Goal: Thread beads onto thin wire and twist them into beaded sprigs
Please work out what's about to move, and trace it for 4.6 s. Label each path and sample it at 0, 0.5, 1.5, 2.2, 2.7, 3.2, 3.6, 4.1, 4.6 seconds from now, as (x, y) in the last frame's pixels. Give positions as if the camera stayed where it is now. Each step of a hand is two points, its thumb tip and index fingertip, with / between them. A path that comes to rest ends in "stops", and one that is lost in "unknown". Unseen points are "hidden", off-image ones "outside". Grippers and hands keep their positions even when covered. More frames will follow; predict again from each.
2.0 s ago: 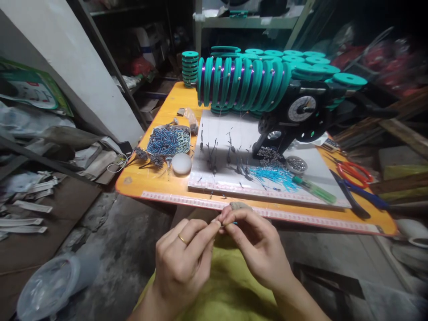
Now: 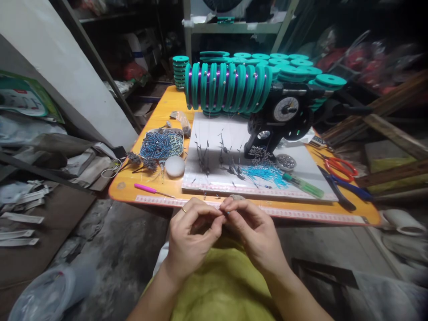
left hand: (220, 219)/(221, 217) (218, 219)/(222, 218) (216, 220)/(221, 219) (216, 222)/(220, 219) (219, 214)/(225, 210) (214, 214)/(217, 216) (214, 215)/(217, 220) (212, 219)/(216, 224) (214, 219)/(216, 225)
right hand: (230, 213)/(228, 213) (228, 214)/(225, 216) (226, 217)/(225, 218) (225, 216)/(223, 217) (225, 213)/(223, 216) (225, 212)/(221, 214) (224, 216)/(223, 222) (223, 220)/(222, 227) (226, 225)/(223, 220)

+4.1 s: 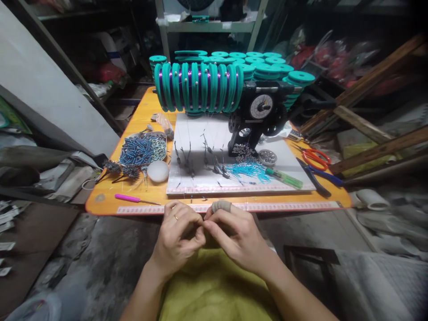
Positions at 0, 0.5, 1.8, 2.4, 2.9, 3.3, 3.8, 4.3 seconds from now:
green plastic lighter: (285, 178) (285, 178) (285, 178) (285, 178) (285, 178) (304, 175) (234, 233) (232, 233)
small blue tube bead on thin wire: (203, 222) (206, 223) (205, 223) (213, 215) (210, 207) (213, 207) (221, 217) (223, 218)
left hand: (198, 223)/(202, 229) (199, 223)/(201, 229) (200, 226)/(202, 231) (210, 220)/(211, 212) (208, 210)/(207, 211) (210, 212)/(213, 208) (210, 223)/(212, 223) (212, 225)/(218, 227)
right hand: (207, 224)/(207, 231) (211, 228)/(207, 224) (208, 227)/(207, 225) (215, 211)/(205, 219) (279, 185)/(276, 170) (301, 181)/(296, 164) (237, 207)/(234, 240) (234, 210)/(231, 239)

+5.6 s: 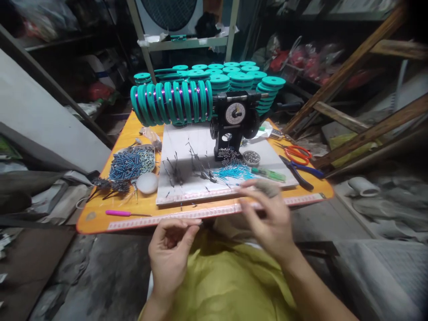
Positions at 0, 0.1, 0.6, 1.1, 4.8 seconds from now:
pink-handled needle tool: (124, 213) (124, 213) (124, 213) (124, 213) (111, 218)
left hand: (194, 227)/(186, 230) (196, 229)/(187, 231) (197, 231)/(192, 225) (189, 225)/(188, 229) (137, 226)/(143, 214)
right hand: (243, 199)/(239, 185) (215, 224)/(209, 210) (203, 224)/(194, 221) (204, 223)/(199, 221) unknown

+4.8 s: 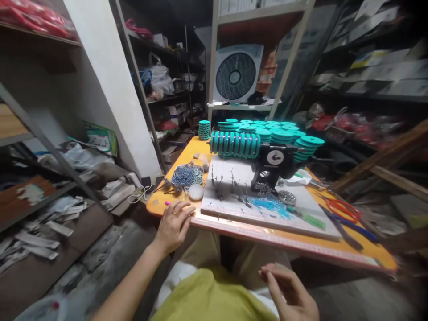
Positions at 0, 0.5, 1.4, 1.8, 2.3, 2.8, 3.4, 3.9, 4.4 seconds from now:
pink-handled needle tool: (171, 205) (186, 217) (222, 248) hidden hidden hidden hidden hidden (181, 200)
small blue tube bead on thin wire: hidden hidden (241, 246) (251, 244) (248, 247) (249, 247) (249, 251) (249, 243) (243, 242)
left hand: (188, 216)/(195, 208) (215, 245)/(220, 238) (231, 246)/(235, 252) (230, 255)/(237, 247) (229, 257)/(242, 250) (230, 257)/(243, 250) (228, 258)/(241, 251) (201, 228)/(207, 223) (188, 205)/(194, 202)

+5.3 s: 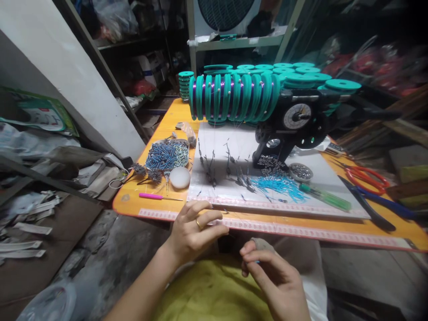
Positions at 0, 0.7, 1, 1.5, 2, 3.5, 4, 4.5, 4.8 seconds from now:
small blue tube bead on thin wire: hidden (242, 262) (251, 258) (241, 253) (239, 254) (237, 258) (236, 257) (240, 249) (239, 240)
left hand: (221, 228)/(228, 228) (222, 247)/(228, 252) (227, 254)/(232, 255) (233, 257)/(239, 256) (231, 254)/(235, 257) (228, 259)/(232, 262) (228, 259)/(233, 262) (231, 248)/(241, 248) (226, 237)/(231, 238)
right hand: (248, 261)/(245, 264) (234, 261)/(231, 257) (242, 259)/(242, 259) (246, 247)/(242, 245) (242, 250)/(237, 247) (239, 255)/(238, 255) (237, 256)/(238, 256) (239, 248)/(237, 251) (243, 241)/(242, 244)

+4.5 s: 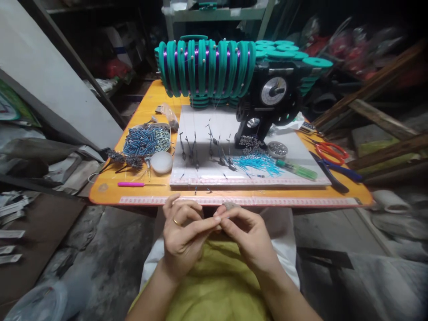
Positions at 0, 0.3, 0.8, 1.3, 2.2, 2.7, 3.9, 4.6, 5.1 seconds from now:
small blue tube bead on thin wire: (221, 220) (220, 213) (216, 213) (216, 214) (217, 220) (221, 215) (212, 218) (214, 217) hidden
left hand: (213, 221)/(221, 219) (208, 213)/(212, 212) (209, 215)/(215, 217) (209, 219)/(215, 218) (211, 223)/(216, 226) (211, 221)/(213, 224) (209, 224)/(209, 225) (212, 224)/(213, 209) (202, 215)/(208, 213)
right hand: (220, 220)/(218, 223) (224, 213)/(222, 216) (218, 217)/(218, 217) (220, 217)/(219, 215) (219, 222)/(220, 225) (220, 220)/(218, 216) (216, 219)/(215, 221) (219, 212)/(212, 216) (185, 199)/(174, 193)

